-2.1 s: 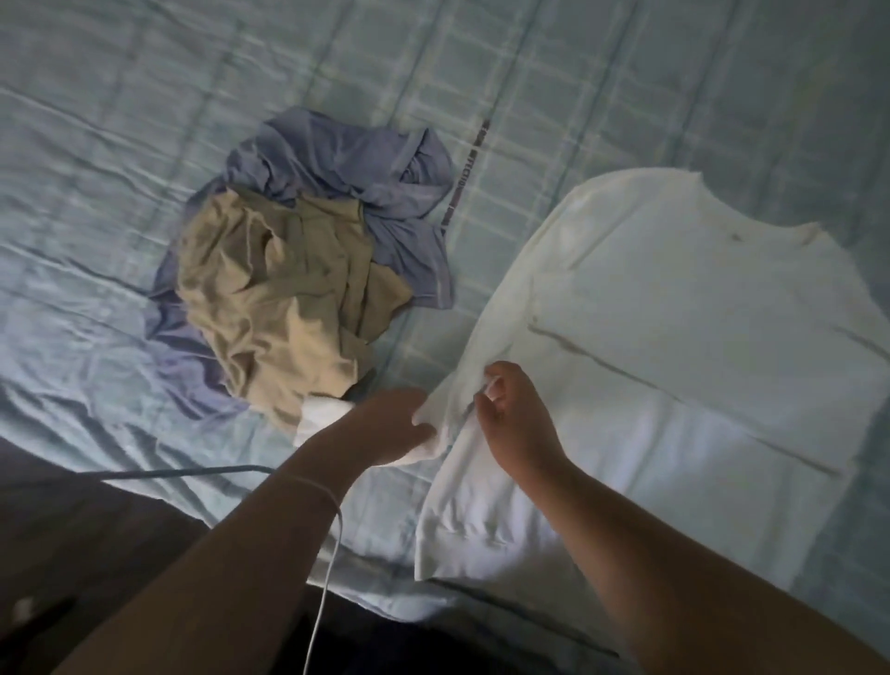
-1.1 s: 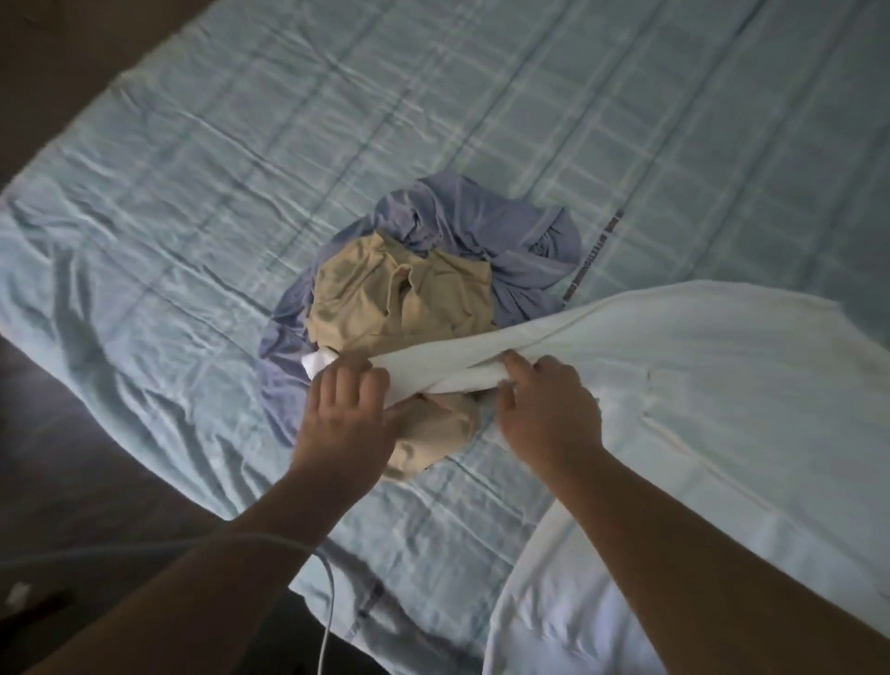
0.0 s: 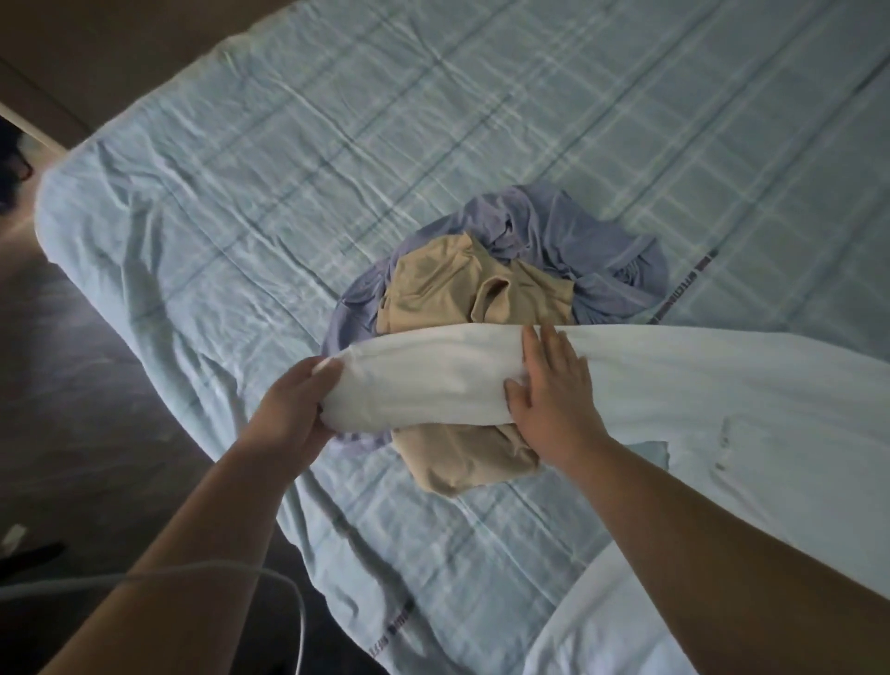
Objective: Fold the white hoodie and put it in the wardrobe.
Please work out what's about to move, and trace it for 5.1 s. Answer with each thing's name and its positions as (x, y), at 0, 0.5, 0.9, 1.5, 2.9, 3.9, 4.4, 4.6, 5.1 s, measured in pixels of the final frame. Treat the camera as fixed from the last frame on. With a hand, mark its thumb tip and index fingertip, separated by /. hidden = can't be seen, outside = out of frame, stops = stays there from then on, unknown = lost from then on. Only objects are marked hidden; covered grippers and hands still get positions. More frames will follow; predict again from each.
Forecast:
white hoodie with mandala print: (765, 487) outside (884, 589) outside (836, 646) outside outside outside outside
left hand: (338, 360)/(352, 372) (665, 354)/(691, 359) (821, 478)/(827, 421) (879, 630)/outside (769, 546)/(778, 495) outside outside outside (790, 487)/(811, 478)
right hand: (512, 380)/(529, 328) (720, 376)/(687, 361) outside outside outside outside outside outside outside

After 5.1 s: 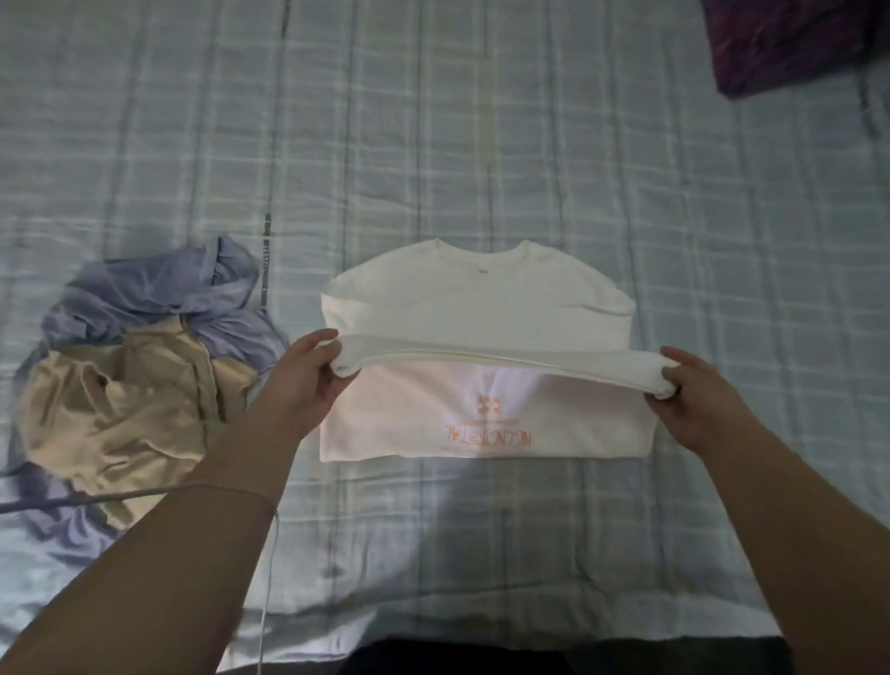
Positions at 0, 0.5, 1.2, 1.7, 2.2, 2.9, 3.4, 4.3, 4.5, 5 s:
white hoodie with mandala print: (484, 355) (481, 335) (481, 326) (480, 328) (481, 323) (483, 331) (487, 320) (506, 313) (464, 302) (392, 332)
left hand: (340, 348)/(337, 337) (343, 265)/(347, 265) (368, 289)/(344, 253) (372, 369)/(361, 337) (378, 334)/(368, 299) (392, 275)/(378, 251) (605, 297)/(595, 291) (601, 287)/(603, 251) (530, 269)/(555, 233) (309, 317)/(332, 280)
right hand: (660, 377)/(660, 352) (614, 247)/(613, 250) (591, 266)/(598, 244) (590, 345)/(604, 315) (577, 309)/(580, 281) (579, 273)/(587, 250) (619, 378)/(629, 376) (602, 379)/(600, 339) (534, 373)/(544, 311) (313, 398)/(335, 339)

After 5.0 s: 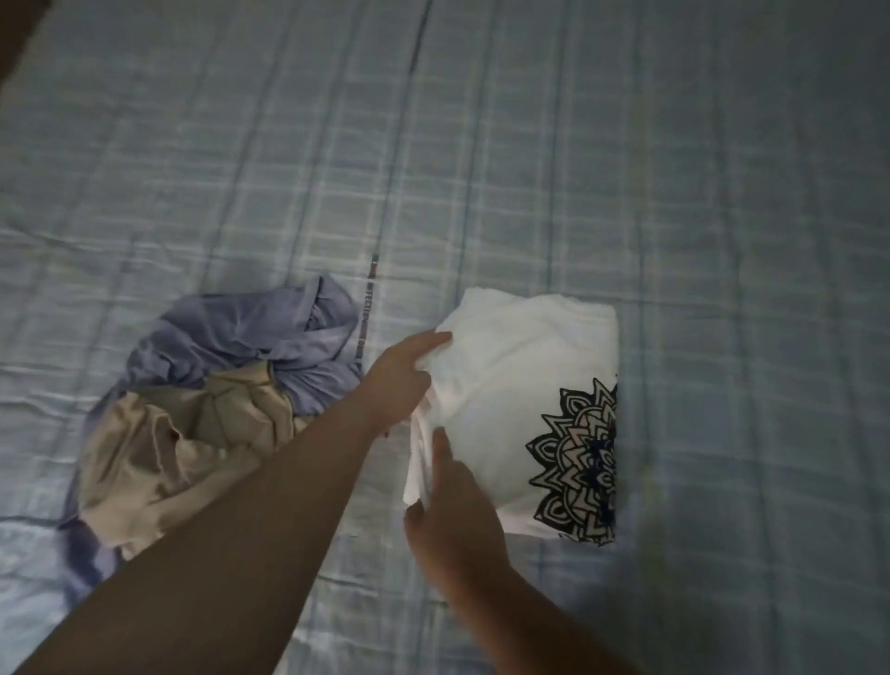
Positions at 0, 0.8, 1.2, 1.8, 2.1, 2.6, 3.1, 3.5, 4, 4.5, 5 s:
white hoodie with mandala print: (517, 415) (510, 406) (511, 399) (517, 406) (522, 412) (544, 519) (560, 476) (553, 458) (567, 459) (557, 443) (552, 451)
left hand: (413, 383)/(444, 339) (441, 349)/(434, 321) (491, 474)/(496, 425) (473, 537)/(485, 434) (446, 509)/(498, 445) (467, 648)/(516, 562) (475, 436)/(450, 421) (477, 429)/(439, 409) (538, 479)/(526, 423) (546, 446)/(534, 394) (495, 441)/(443, 438)
right hand: (412, 494)/(446, 418) (422, 476)/(448, 428) (555, 460)/(556, 417) (551, 543)/(547, 446) (591, 525)/(559, 449) (630, 662)/(583, 564) (666, 449)/(673, 442) (647, 397)/(651, 421) (622, 466)/(620, 423) (588, 459)/(600, 406) (638, 452)/(662, 439)

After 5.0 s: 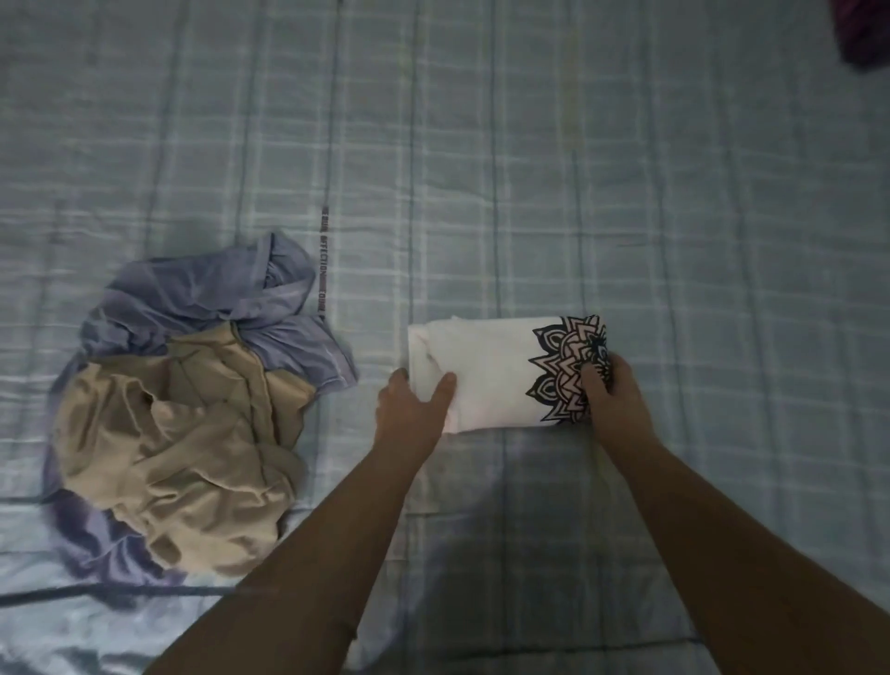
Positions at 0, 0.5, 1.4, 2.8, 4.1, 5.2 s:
white hoodie with mandala print: (508, 373) (511, 392) hidden hidden hidden hidden
left hand: (457, 367)/(411, 375) (459, 393)/(453, 383) unknown
right hand: (580, 365)/(600, 353) (578, 389)/(580, 371) unknown

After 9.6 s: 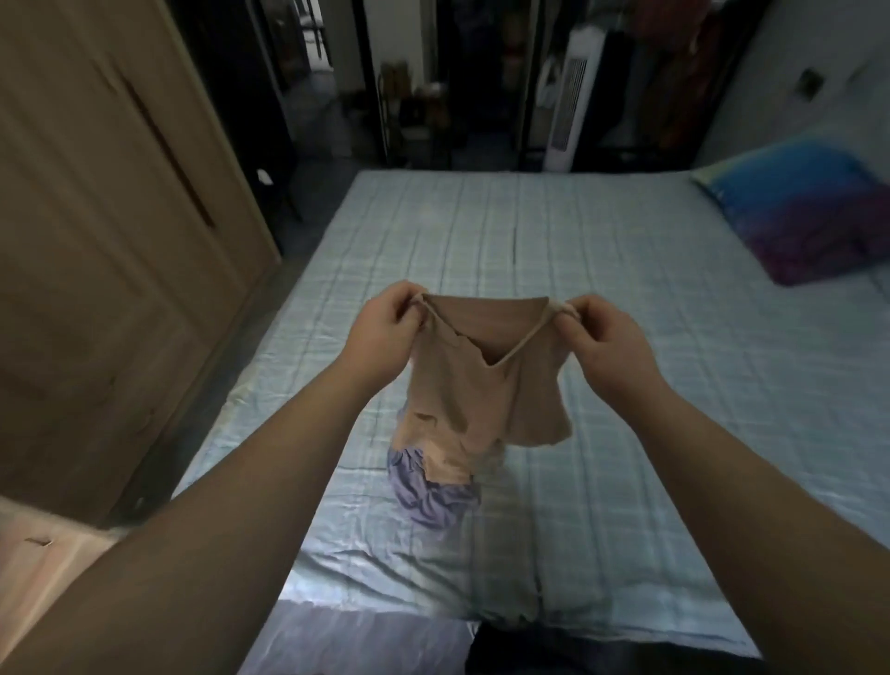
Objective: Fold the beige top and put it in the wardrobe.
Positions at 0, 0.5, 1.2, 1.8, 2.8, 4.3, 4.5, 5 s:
beige long-sleeve top: (480, 390) (582, 403) (818, 292) (829, 328) (771, 456) (634, 432) stops
left hand: (417, 306)/(430, 309) (553, 251)/(554, 191) (732, 141)/(710, 164) (667, 191)/(663, 192) (669, 299)/(664, 306) (611, 370)/(599, 349) (611, 362)/(600, 344) (594, 363)/(592, 345)
right hand: (559, 315)/(561, 327) (773, 179)/(785, 196) outside outside outside (655, 369)/(655, 354) (649, 369)/(652, 352) (662, 366)/(655, 351)

